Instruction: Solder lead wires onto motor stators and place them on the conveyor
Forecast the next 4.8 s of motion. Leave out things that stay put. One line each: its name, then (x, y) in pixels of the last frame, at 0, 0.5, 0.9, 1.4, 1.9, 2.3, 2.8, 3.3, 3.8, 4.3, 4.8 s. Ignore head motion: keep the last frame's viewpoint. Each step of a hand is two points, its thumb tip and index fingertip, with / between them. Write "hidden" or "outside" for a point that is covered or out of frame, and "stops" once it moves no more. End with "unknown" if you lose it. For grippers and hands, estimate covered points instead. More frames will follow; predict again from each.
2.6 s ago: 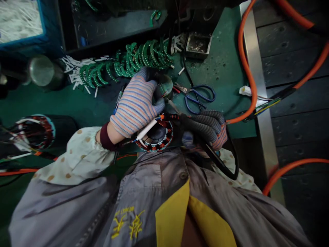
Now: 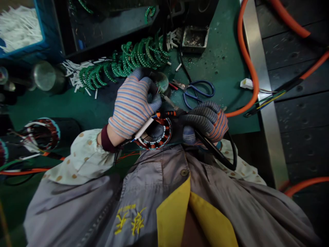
black soldering iron: hidden hidden (181, 109) (188, 122) (186, 123) (186, 109) (182, 107) (187, 114) (184, 119) (183, 102) (184, 113)
left hand: (154, 96)/(155, 96) (156, 94)/(155, 94) (158, 92)/(156, 92) (152, 94)/(151, 94) (153, 93)/(151, 94) (154, 93)/(152, 93) (154, 93)/(152, 93) (152, 91)/(151, 92) (150, 93)/(150, 92) (154, 90)/(151, 91) (149, 89)/(148, 90)

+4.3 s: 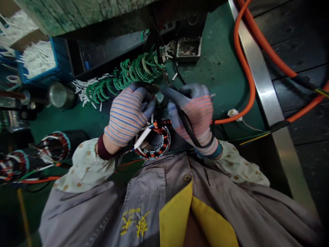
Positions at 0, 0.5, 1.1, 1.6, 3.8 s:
black soldering iron: (180, 112) (182, 122) (179, 123) (181, 125) hidden
left hand: (152, 102)/(149, 103) (147, 100)/(147, 102) (148, 101)/(147, 101) (147, 100)/(144, 99) (143, 107)/(142, 108)
right hand: (168, 108)/(164, 99) (173, 129)/(166, 122) (171, 130)/(164, 124) (171, 131)/(163, 125) (190, 95)/(188, 87)

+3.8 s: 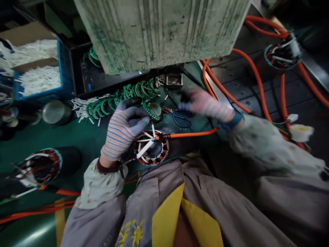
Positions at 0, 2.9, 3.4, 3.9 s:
motor stator with orange cable: (152, 148) (282, 103) stops
motor stator with orange cable: hidden (284, 66) (311, 70) (220, 149)
right hand: (179, 110)/(177, 104) (274, 76)/(290, 70) outside/(314, 55) (230, 142)/(224, 147)

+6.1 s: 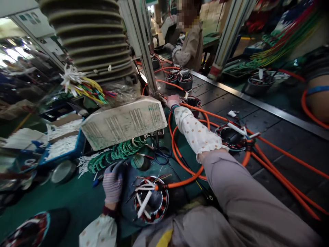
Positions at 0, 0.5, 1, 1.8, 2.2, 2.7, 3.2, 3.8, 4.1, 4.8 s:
motor stator with orange cable: (151, 200) (151, 200) (151, 200) (152, 199) (145, 201) (138, 207) (137, 206) (135, 207) (135, 207) (129, 220)
left hand: (118, 169)/(122, 161) (116, 167)/(120, 162) (137, 160)/(146, 157) (155, 178)/(156, 178) (135, 183)/(139, 185) (107, 176)/(112, 178) (124, 173)/(134, 168) (128, 167)/(132, 162) (127, 162)/(127, 160) (135, 175)/(137, 167)

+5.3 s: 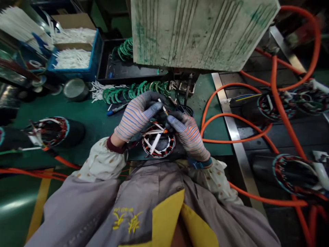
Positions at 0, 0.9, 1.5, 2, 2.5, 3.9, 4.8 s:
black soldering iron: (188, 88) (188, 88) (188, 88) (188, 88) (188, 88) hidden (180, 115)
left hand: (171, 102)/(163, 104) (174, 107)/(163, 110) (178, 122)/(175, 115) (163, 124)/(166, 119) (160, 115)/(159, 117) (165, 113)/(156, 117) (162, 115)/(160, 112)
right hand: (163, 115)/(166, 122) (166, 116)/(165, 122) (168, 126)/(168, 125) (168, 138)/(171, 122) (171, 111)/(169, 108) unknown

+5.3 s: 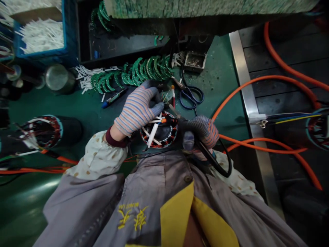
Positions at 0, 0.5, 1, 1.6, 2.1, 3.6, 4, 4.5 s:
black soldering iron: (186, 126) (187, 124) (189, 121) (188, 123) (188, 123) (179, 103) (176, 104) (187, 109)
left hand: (159, 106)/(157, 105) (158, 105)/(157, 104) (160, 103)/(155, 104) (157, 106)/(156, 104) (158, 106)/(155, 104) (168, 101)/(166, 100) (163, 102)/(163, 100) (158, 102)/(157, 101)
right hand: (178, 133)/(173, 127) (182, 131)/(175, 126) (190, 127)/(182, 124) (184, 129)/(177, 125) (182, 128)/(176, 124) (172, 106)/(170, 102) (168, 105)/(166, 102) (182, 111)/(175, 108)

